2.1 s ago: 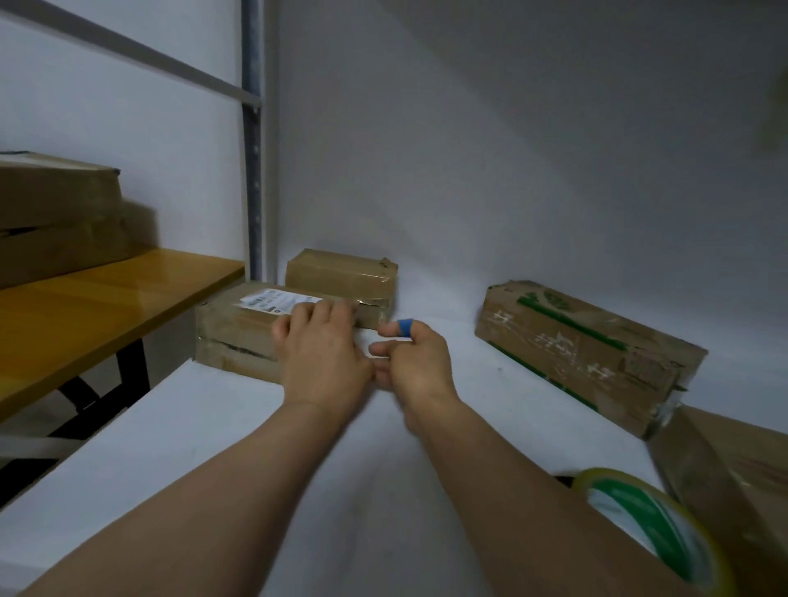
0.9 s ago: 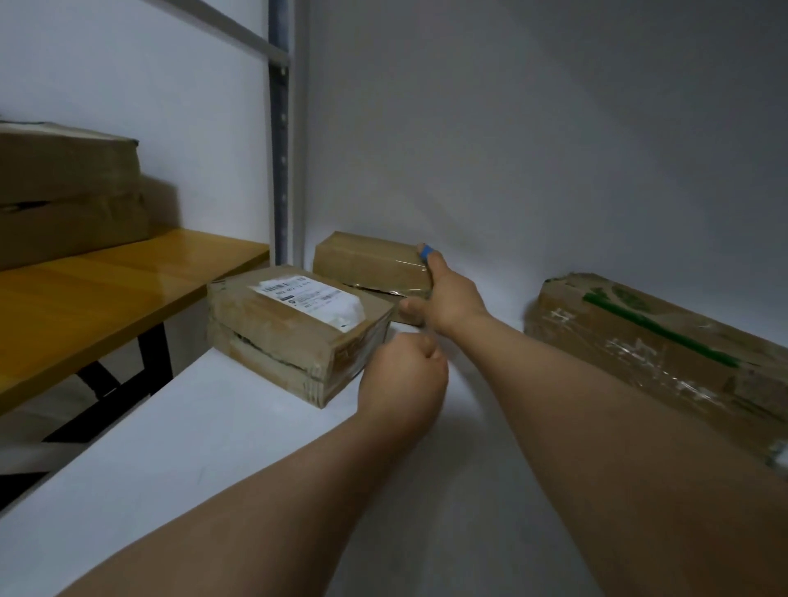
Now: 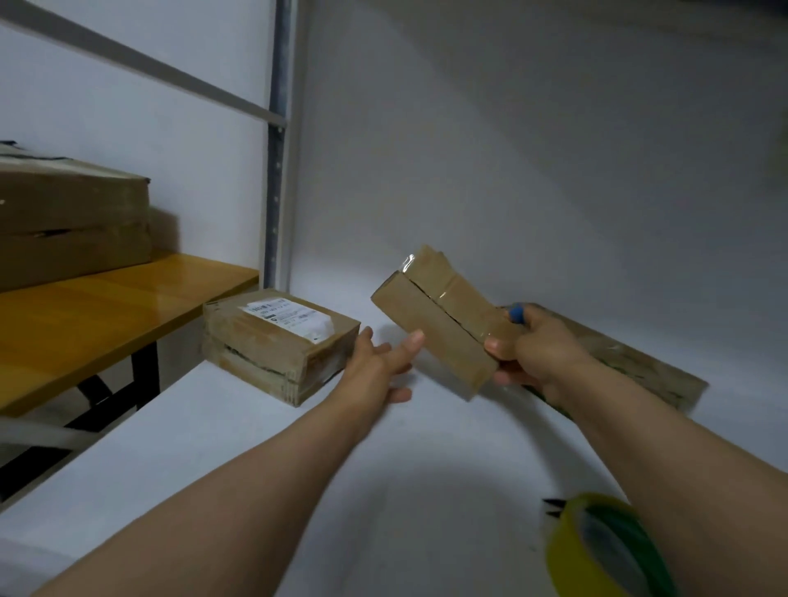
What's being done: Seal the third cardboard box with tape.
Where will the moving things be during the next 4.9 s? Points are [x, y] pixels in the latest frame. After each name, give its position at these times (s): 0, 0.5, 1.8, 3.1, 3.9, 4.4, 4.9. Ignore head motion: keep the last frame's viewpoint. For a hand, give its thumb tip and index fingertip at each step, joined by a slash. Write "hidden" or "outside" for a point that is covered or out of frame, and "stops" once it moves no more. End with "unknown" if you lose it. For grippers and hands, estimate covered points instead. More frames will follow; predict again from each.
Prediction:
small plain brown cardboard box: [446, 320] [439, 348] [463, 367] [437, 392] [437, 430] [434, 446] [438, 448]
left hand: [428, 334]/[373, 322] [419, 333]/[425, 351] [410, 349]/[419, 329] [385, 329]/[398, 343] [394, 355]/[411, 363] [403, 383]/[403, 376] [393, 379]/[402, 377]
right hand: [487, 347]/[494, 328] [484, 365]/[493, 359] [468, 374]/[514, 327] [545, 360]/[521, 356] [436, 386]/[436, 382] [464, 414]/[431, 405] [449, 415]/[417, 411]

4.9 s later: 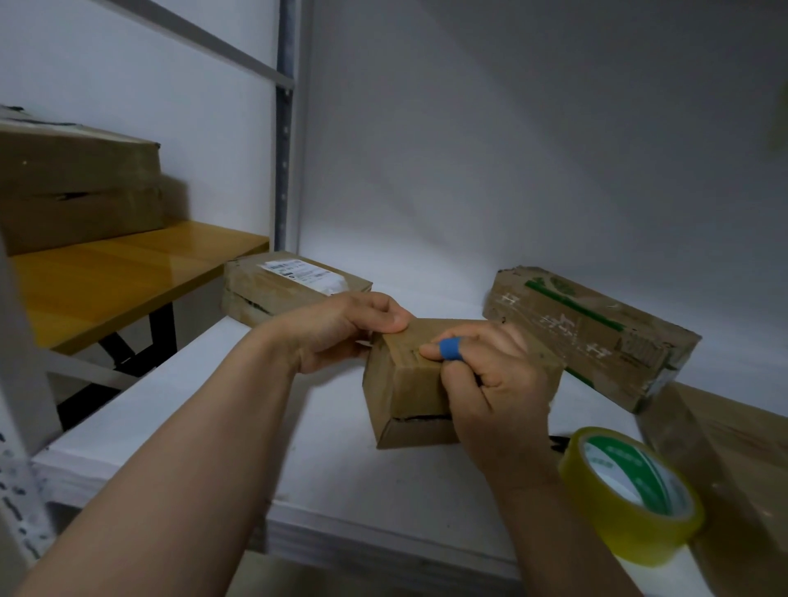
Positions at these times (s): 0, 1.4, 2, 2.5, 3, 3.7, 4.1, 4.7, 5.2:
small plain brown cardboard box: [449, 382] [450, 377] [453, 375] [452, 377] [465, 383] [486, 394] stops
yellowish roll of packing tape: [630, 492] [630, 492] [630, 492] [630, 492] [630, 492] [586, 434] [553, 338] [633, 404] [516, 471]
left hand: [407, 324]/[414, 327] [409, 319]/[410, 313] [419, 363]/[427, 320] [417, 384]/[426, 329] [430, 377]/[423, 317] [521, 346]/[527, 273] [540, 329]/[546, 268] [527, 204]/[522, 226] [454, 279]/[455, 282]
right hand: [460, 351]/[430, 350] [454, 343]/[458, 362] [450, 347]/[442, 340] [446, 356]/[434, 337] [552, 362]/[578, 404] [570, 451]/[583, 415] [592, 439]/[552, 307] [605, 293]/[553, 348] [497, 336]/[469, 365]

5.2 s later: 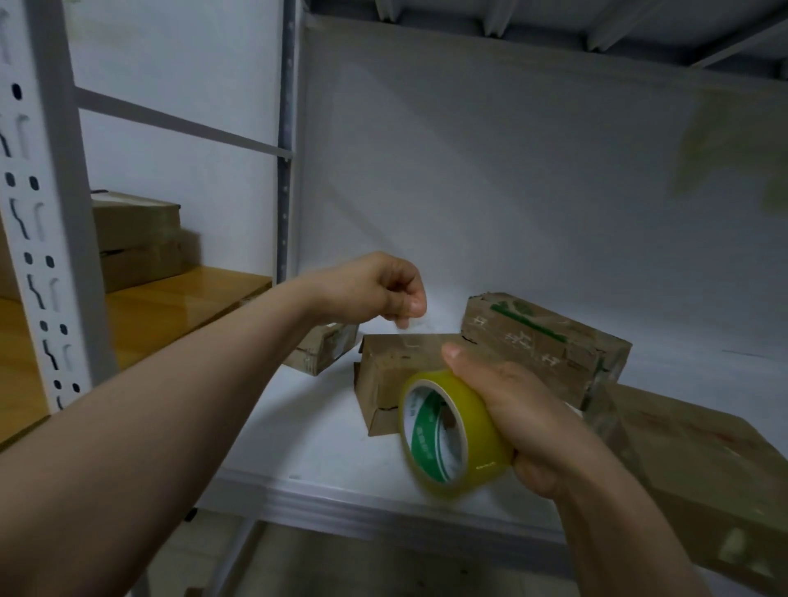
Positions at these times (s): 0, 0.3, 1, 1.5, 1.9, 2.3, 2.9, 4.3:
small plain brown cardboard box: [412, 375] [412, 375] [412, 375] [412, 375] [445, 364] [435, 373] stops
yellowish roll of packing tape: [453, 431] [442, 436] [431, 432] [423, 436] [426, 429] [406, 416] [406, 416] [385, 428]
pink snips with black blades: [532, 433] [532, 433] [532, 433] [532, 433] [532, 433] [532, 433] [520, 435] [419, 331]
left hand: [417, 307]/[417, 309] [409, 321]/[412, 321] [407, 328]/[406, 330] [407, 330]/[409, 280] [423, 344]/[413, 352] [410, 359]/[424, 328] [410, 338]/[402, 303] [407, 362]/[395, 375]
right hand: [437, 343]/[429, 369] [424, 358]/[420, 395] [419, 367]/[413, 398] [410, 367]/[414, 396] [418, 350]/[414, 396] [429, 346]/[420, 340] [534, 451]/[529, 439] [391, 358]/[403, 347]

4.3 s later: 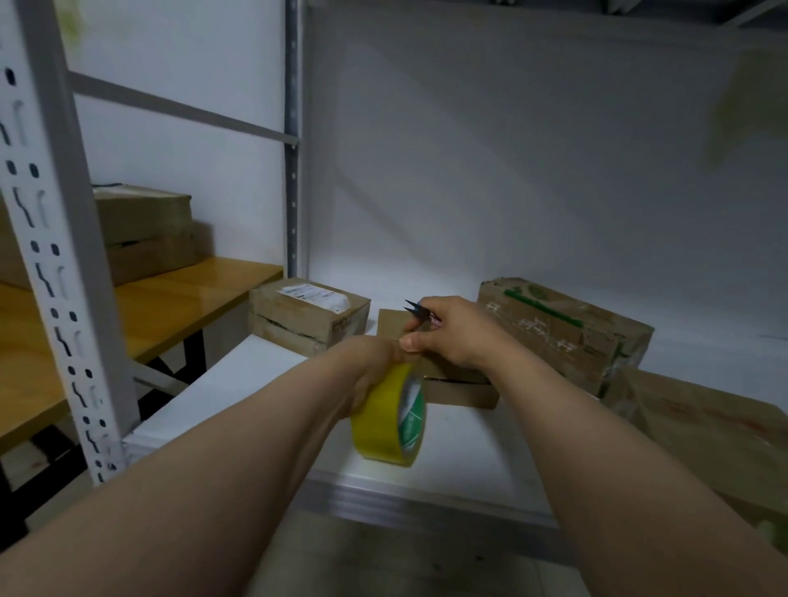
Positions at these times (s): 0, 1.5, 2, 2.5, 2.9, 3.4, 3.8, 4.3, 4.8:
small plain brown cardboard box: [441, 363] [441, 363] [441, 363] [438, 362] [444, 360] [440, 348] [452, 344] stops
yellowish roll of packing tape: [390, 414] [400, 417] [407, 437] [377, 452] [386, 453] [385, 445] [423, 427] [493, 394] [540, 395]
pink snips with black blades: [425, 315] [446, 378] [416, 322] [432, 325] [413, 345] [402, 335] [543, 376] [577, 418] [577, 418]
left hand: [415, 347]/[403, 361] [426, 373]/[413, 380] [457, 386]/[438, 372] [427, 406]/[417, 418] [440, 408]/[432, 414] [436, 387]/[438, 395] [455, 359]/[461, 380] [488, 356]/[504, 343] [527, 322]/[475, 263]
right hand: [399, 344]/[411, 332] [438, 377]/[460, 384] [395, 345]/[412, 319] [412, 359]/[423, 339] [413, 348]/[405, 325] [392, 336]/[398, 327] [541, 386]/[543, 390] [492, 339]/[493, 348] [528, 346]/[529, 341]

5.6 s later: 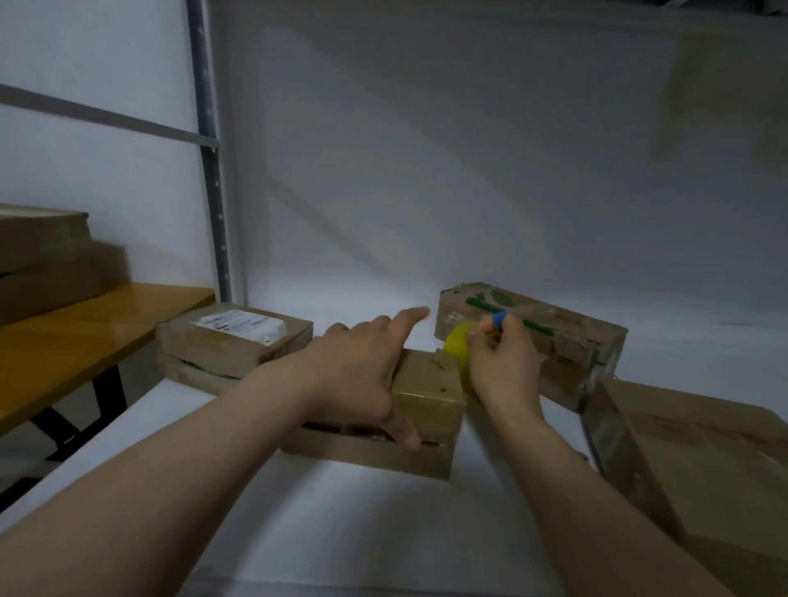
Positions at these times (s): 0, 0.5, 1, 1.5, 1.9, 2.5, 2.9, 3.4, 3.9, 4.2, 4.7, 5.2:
small plain brown cardboard box: [376, 410] [370, 396] [376, 400] [378, 402] [385, 403] [386, 402] [383, 410] [376, 419] [389, 425] [382, 423] [376, 428] [382, 396]
yellowish roll of packing tape: [463, 351] [458, 342] [455, 345] [451, 344] [453, 346] [458, 355] [474, 374] [487, 412] [518, 437] [509, 444] [519, 452] [509, 459]
left hand: [422, 445]/[438, 308] [427, 444]/[450, 344] [427, 443]/[452, 348] [426, 442]/[439, 328] [433, 443]/[454, 357] [434, 435]/[455, 337] [430, 432]/[456, 347] [455, 403]/[433, 369] [421, 433]/[440, 356] [421, 427]/[443, 363] [421, 443]/[420, 357] [315, 388]/[391, 335]
right hand: [478, 324]/[479, 325] [466, 333]/[468, 333] [464, 337]/[467, 338] [464, 333]/[466, 335] [465, 336]/[466, 335] [471, 335]/[474, 334] [494, 335]/[497, 335] [500, 346]/[497, 358] [489, 363]/[500, 368] [481, 359]/[483, 370] [486, 366]/[485, 374] [468, 370]/[460, 380]

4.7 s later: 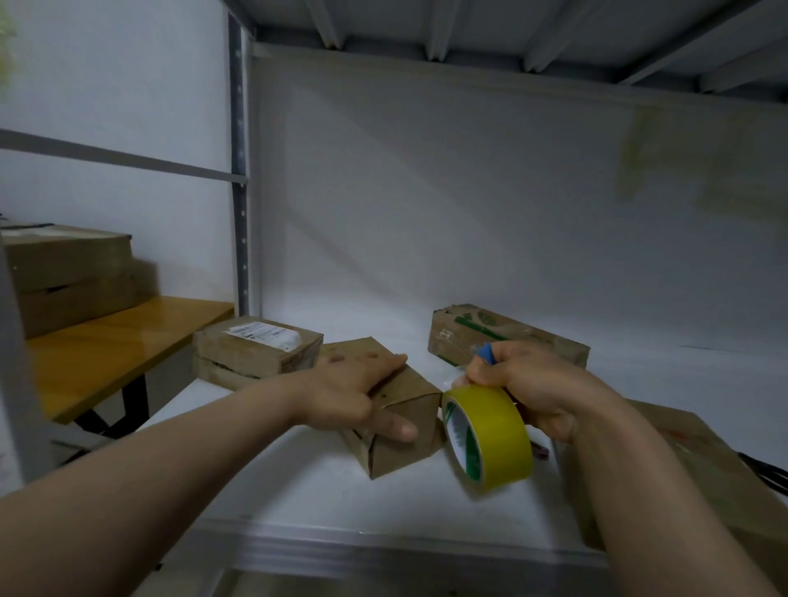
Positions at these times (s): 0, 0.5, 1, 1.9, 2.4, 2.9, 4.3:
small plain brown cardboard box: [379, 406] [383, 388] [388, 382] [388, 382] [388, 382] [388, 382] [406, 373]
yellowish roll of packing tape: [486, 436] [478, 440] [441, 402] [480, 420] [468, 439] [467, 438] [431, 450]
left hand: [411, 426]/[413, 362] [328, 385]/[390, 344] [429, 340]/[406, 347] [357, 320]/[341, 332] [357, 335]/[341, 342] [357, 335]/[342, 342] [379, 357]/[383, 340]
right hand: [463, 369]/[463, 376] [449, 371]/[443, 379] [407, 332]/[410, 338] [452, 356]/[450, 363] [440, 383]/[422, 383] [433, 384]/[422, 394] [396, 384]/[390, 407]

